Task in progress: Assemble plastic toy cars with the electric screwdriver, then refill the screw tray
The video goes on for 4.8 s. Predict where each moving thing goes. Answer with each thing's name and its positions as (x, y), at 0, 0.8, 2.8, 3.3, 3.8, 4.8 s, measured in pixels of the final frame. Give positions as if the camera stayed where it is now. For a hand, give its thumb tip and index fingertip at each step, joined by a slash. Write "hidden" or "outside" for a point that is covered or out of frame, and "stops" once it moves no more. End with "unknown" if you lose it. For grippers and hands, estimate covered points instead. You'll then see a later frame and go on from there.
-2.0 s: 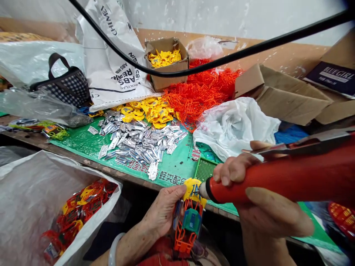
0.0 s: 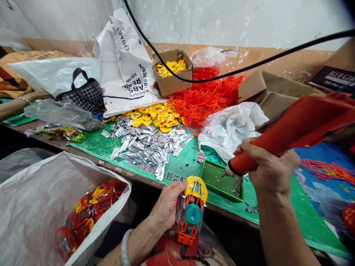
red electric screwdriver: (288, 133) (292, 98) stops
orange toy car with yellow hood: (192, 211) (186, 209) (186, 196) (96, 211) hidden hidden
left hand: (190, 182)/(191, 189) (181, 178)/(184, 185) (175, 192)/(185, 203) (74, 218)/(93, 195) unknown
right hand: (241, 141)/(251, 143) (232, 168)/(240, 149) (200, 181)/(195, 181) (110, 180)/(116, 182) (89, 189)/(90, 187) (191, 132)/(192, 133)

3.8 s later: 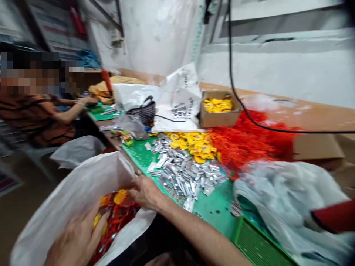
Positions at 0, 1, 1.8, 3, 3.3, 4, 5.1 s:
orange plastic car frame: hidden hidden (228, 218) (223, 217) (224, 219) (220, 217) (222, 214)
teal plastic car roof: hidden hidden (256, 213) (239, 228) (228, 219) hidden (230, 221)
right hand: (132, 193)/(132, 190) (231, 172)/(232, 174) (265, 223)/(256, 220) (244, 226)/(238, 221) (232, 220)/(221, 208) (223, 224)/(218, 211) (223, 224)/(232, 201)

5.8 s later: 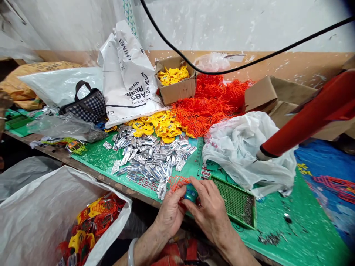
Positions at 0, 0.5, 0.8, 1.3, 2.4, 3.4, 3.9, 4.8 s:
red electric screwdriver: (310, 116) (310, 116) (310, 116) (310, 116) (310, 116) (310, 116) (308, 120) (253, 150)
orange plastic car frame: (183, 189) (188, 191) (188, 190) (187, 191) (189, 192) (192, 196) (196, 206) (196, 199)
teal plastic car roof: (190, 193) (202, 190) (194, 192) (192, 192) (190, 192) (194, 195) (199, 205) (200, 200)
left hand: (188, 186)/(189, 181) (186, 183)/(191, 181) (189, 184)/(193, 181) (188, 185)/(190, 181) (194, 194)/(193, 182) (199, 195)/(195, 187) (203, 207)/(203, 200) (203, 201)/(204, 195)
right hand: (187, 196)/(188, 178) (197, 195)/(204, 175) (192, 195)/(196, 176) (189, 196)/(193, 178) (192, 197)/(203, 177) (340, 195)/outside (276, 121)/(269, 110) (222, 160)/(229, 156)

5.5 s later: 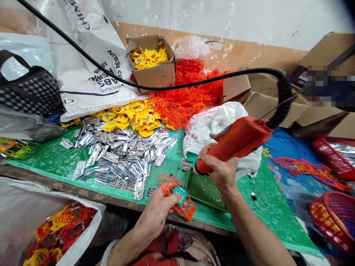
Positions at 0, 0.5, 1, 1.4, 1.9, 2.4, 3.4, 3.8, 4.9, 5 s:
red electric screwdriver: (233, 143) (261, 168) (253, 170) (254, 173) (267, 169) (241, 150) (232, 150) (265, 151) (269, 170) (268, 171)
right hand: (201, 155)/(207, 153) (221, 179)/(232, 143) (207, 182)/(220, 149) (203, 185)/(215, 154) (210, 183)/(226, 145) (204, 159)/(211, 156) (199, 160)/(206, 158) (218, 162)/(229, 142) (221, 183)/(231, 149) (220, 184)/(230, 151)

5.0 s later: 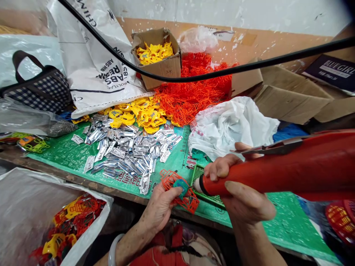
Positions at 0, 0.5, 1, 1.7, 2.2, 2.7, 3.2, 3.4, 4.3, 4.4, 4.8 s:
red electric screwdriver: (284, 170) (282, 167) (281, 163) (256, 143) (251, 143) (252, 142) (282, 172) (274, 174) hidden hidden (292, 142)
right hand: (228, 181)/(240, 147) (217, 182)/(229, 156) (222, 174)/(235, 149) (214, 150)/(219, 151) (213, 150)/(218, 150) (214, 149)/(220, 149) (238, 185)/(251, 141) (232, 189)/(242, 143) (216, 194)/(219, 160) (216, 195)/(222, 159) (217, 148)/(228, 152)

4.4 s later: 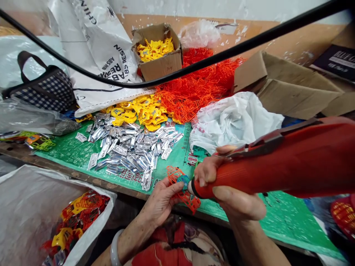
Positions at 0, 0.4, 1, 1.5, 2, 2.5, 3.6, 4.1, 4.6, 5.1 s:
red electric screwdriver: hidden (293, 134) (295, 103) stops
orange plastic car frame: (184, 188) (182, 182) (185, 186) (185, 188) (181, 188) (182, 189) (181, 177) (186, 177) (190, 182) (189, 179)
teal plastic car roof: (184, 183) (184, 181) (186, 184) (185, 187) (182, 194) (183, 197) hidden hidden hidden hidden
small silver car panel: hidden hidden hidden (269, 170) (196, 179) (191, 182) (184, 186) (188, 193) (194, 193) (200, 193)
left hand: (184, 183)/(185, 178) (184, 185)/(180, 174) (187, 188)/(182, 174) (187, 189)/(183, 173) (180, 198)/(185, 180) (178, 202)/(186, 182) (186, 190)/(190, 184) (185, 194)/(190, 188) (183, 200)/(192, 196) (182, 197)/(192, 194)
right hand: (214, 191)/(220, 155) (216, 144)/(228, 148) (282, 160)/(271, 157) (281, 177)/(269, 171) (200, 180)/(191, 178) (195, 184)/(188, 180) (194, 190)/(191, 186) (196, 194)/(193, 195) (200, 199)/(199, 201) (202, 197)/(201, 198)

